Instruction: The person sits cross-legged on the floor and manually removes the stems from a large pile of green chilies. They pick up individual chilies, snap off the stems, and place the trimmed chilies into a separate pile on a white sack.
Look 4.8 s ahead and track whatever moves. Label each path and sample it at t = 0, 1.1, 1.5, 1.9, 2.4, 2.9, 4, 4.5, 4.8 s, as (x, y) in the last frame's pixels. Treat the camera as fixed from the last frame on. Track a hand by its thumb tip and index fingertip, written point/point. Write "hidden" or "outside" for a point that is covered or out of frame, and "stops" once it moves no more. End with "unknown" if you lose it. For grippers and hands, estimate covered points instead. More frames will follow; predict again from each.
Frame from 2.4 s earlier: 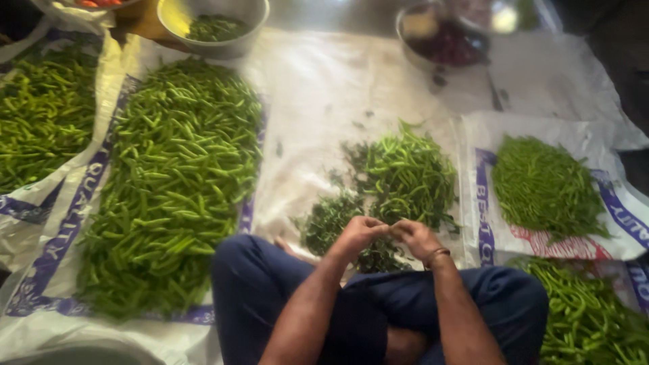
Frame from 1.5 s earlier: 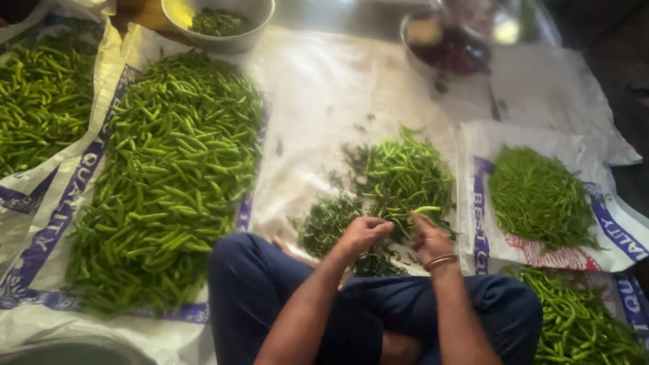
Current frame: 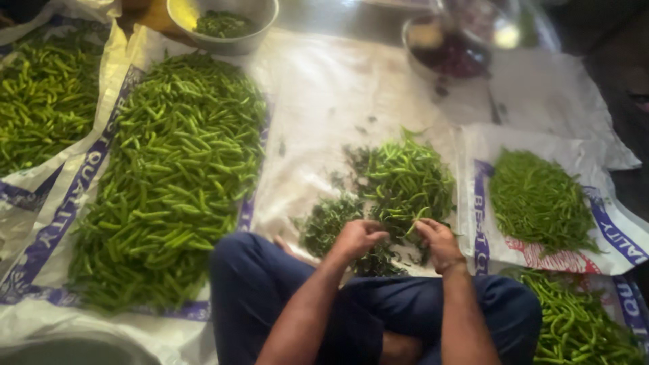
green chili: hidden hidden (434, 221) (399, 226) (409, 227) hidden (400, 227) (459, 240) hidden
left hand: (386, 235)/(381, 229) (363, 234)/(353, 233) (381, 234)/(376, 231) (394, 230)/(395, 230) (384, 229)/(380, 235) (395, 244)/(400, 236) (382, 213)/(384, 217) (376, 229)/(376, 227) (361, 226)/(356, 218)
right hand: (414, 222)/(411, 220) (422, 233)/(434, 237) (437, 224)/(438, 231) (407, 228)/(402, 227) (400, 232)/(402, 229) (390, 242)/(395, 242) (397, 232)/(395, 225) (450, 241)/(450, 235) (540, 237)/(547, 230)

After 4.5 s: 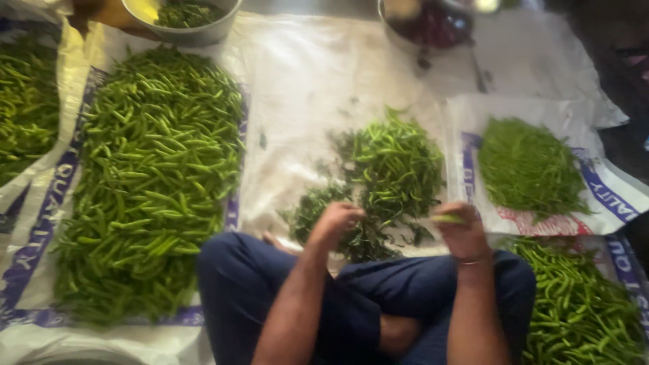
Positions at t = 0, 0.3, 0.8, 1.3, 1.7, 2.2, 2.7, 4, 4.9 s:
left hand: (364, 214)/(364, 212) (348, 213)/(344, 206) (362, 214)/(360, 211) (364, 201)/(362, 197) (357, 205)/(357, 202) (371, 221)/(376, 211) (368, 209)/(370, 202) (338, 183)/(340, 185) (337, 198)/(327, 202)
right hand: (438, 220)/(438, 214) (525, 208)/(533, 200) (434, 206)/(440, 202) (388, 215)/(385, 213) (382, 212)/(383, 206) (380, 217)/(381, 204) (383, 212)/(379, 204) (404, 180)/(405, 179) (461, 192)/(464, 194)

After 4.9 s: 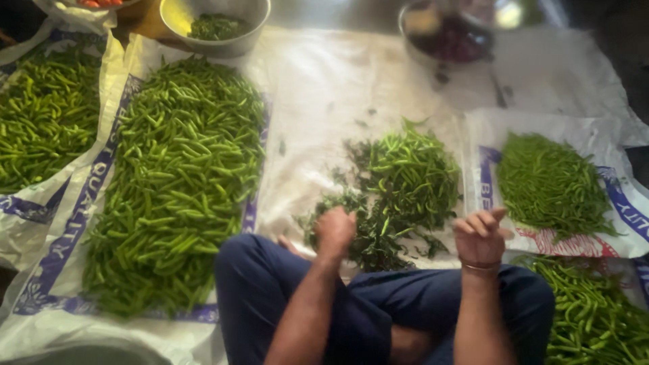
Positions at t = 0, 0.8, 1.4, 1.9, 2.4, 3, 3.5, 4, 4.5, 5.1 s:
green chili: hidden hidden hidden hidden hidden (434, 219) (386, 224) (383, 228) (384, 222) hidden
left hand: (353, 215)/(343, 218) (392, 232)/(389, 232) (362, 232)/(350, 230) (385, 222)/(384, 219) (353, 219)/(347, 212) (363, 221)/(361, 216) (366, 218)/(366, 216) (378, 238)/(375, 229) (378, 224)/(378, 220) (329, 193)/(329, 195)
right hand: (478, 215)/(481, 217) (409, 220)/(404, 218) (414, 231)/(407, 226) (403, 238)/(402, 230) (479, 220)/(480, 216) (430, 223)/(424, 216) (393, 225)/(393, 221) (394, 227)/(392, 223) (389, 227)/(386, 224) (421, 198)/(419, 194)

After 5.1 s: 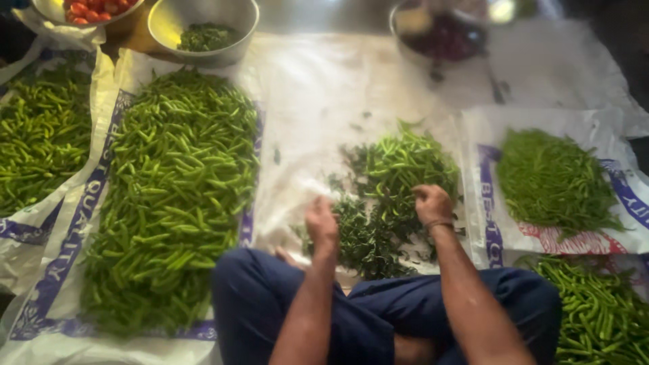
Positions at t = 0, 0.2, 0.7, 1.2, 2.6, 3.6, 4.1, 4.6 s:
left hand: (323, 195)/(324, 196) (331, 198)/(335, 200) (347, 205)/(345, 205) (373, 214)/(371, 205) (370, 226)/(367, 226) (291, 190)/(294, 190) (342, 207)/(342, 204) (350, 211)/(350, 209)
right hand: (417, 196)/(415, 192) (406, 201)/(404, 195) (393, 198)/(394, 195) (425, 210)/(421, 211) (390, 224)/(391, 223) (444, 196)/(439, 195) (384, 193)/(391, 194) (418, 224)/(416, 231)

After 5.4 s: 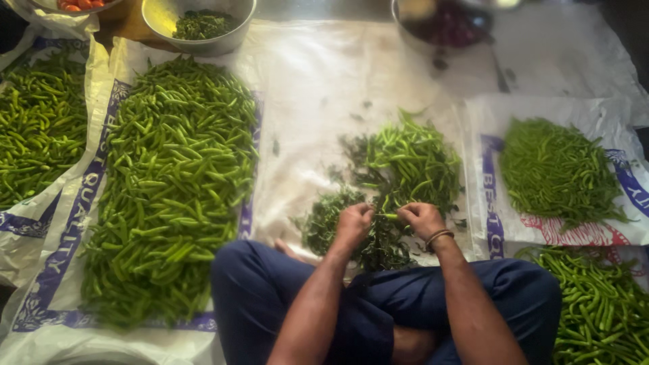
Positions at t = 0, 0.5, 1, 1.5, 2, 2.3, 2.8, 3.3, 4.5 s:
green chili: hidden hidden hidden (426, 182) (402, 209) (393, 211) (387, 210) hidden hidden
left hand: (370, 213)/(370, 209) (381, 218)/(382, 210) (302, 186)/(297, 182) (335, 189)/(339, 193) (371, 207)/(370, 203) (370, 213)/(369, 212) (380, 215)/(380, 208) (296, 184)/(298, 183) (392, 220)/(394, 218)
right hand: (401, 212)/(401, 213) (395, 215)/(392, 209) (452, 189)/(454, 187) (438, 181)/(437, 184) (410, 208)/(408, 204) (406, 210)/(405, 207) (395, 213)/(393, 210) (440, 187)/(442, 182) (401, 224)/(397, 219)

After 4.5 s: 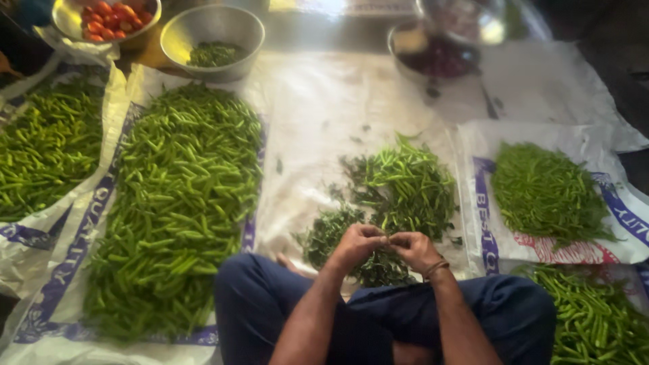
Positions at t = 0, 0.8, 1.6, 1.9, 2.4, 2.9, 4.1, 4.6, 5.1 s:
green chili: hidden hidden hidden hidden hidden hidden (398, 238) (390, 242) (381, 233)
left hand: (384, 238)/(387, 236) (349, 229)/(352, 223) (367, 232)/(367, 231) (377, 244)/(375, 234) (374, 237)/(372, 233) (294, 206)/(301, 209) (356, 223)/(355, 221) (367, 240)/(364, 239) (375, 237)/(375, 229)
right hand: (394, 243)/(390, 238) (379, 209)/(384, 205) (393, 233)/(394, 231) (391, 236)/(388, 231) (386, 237)/(387, 231) (410, 223)/(409, 218) (410, 243)/(408, 234) (399, 242)/(400, 235) (388, 240)/(388, 234)

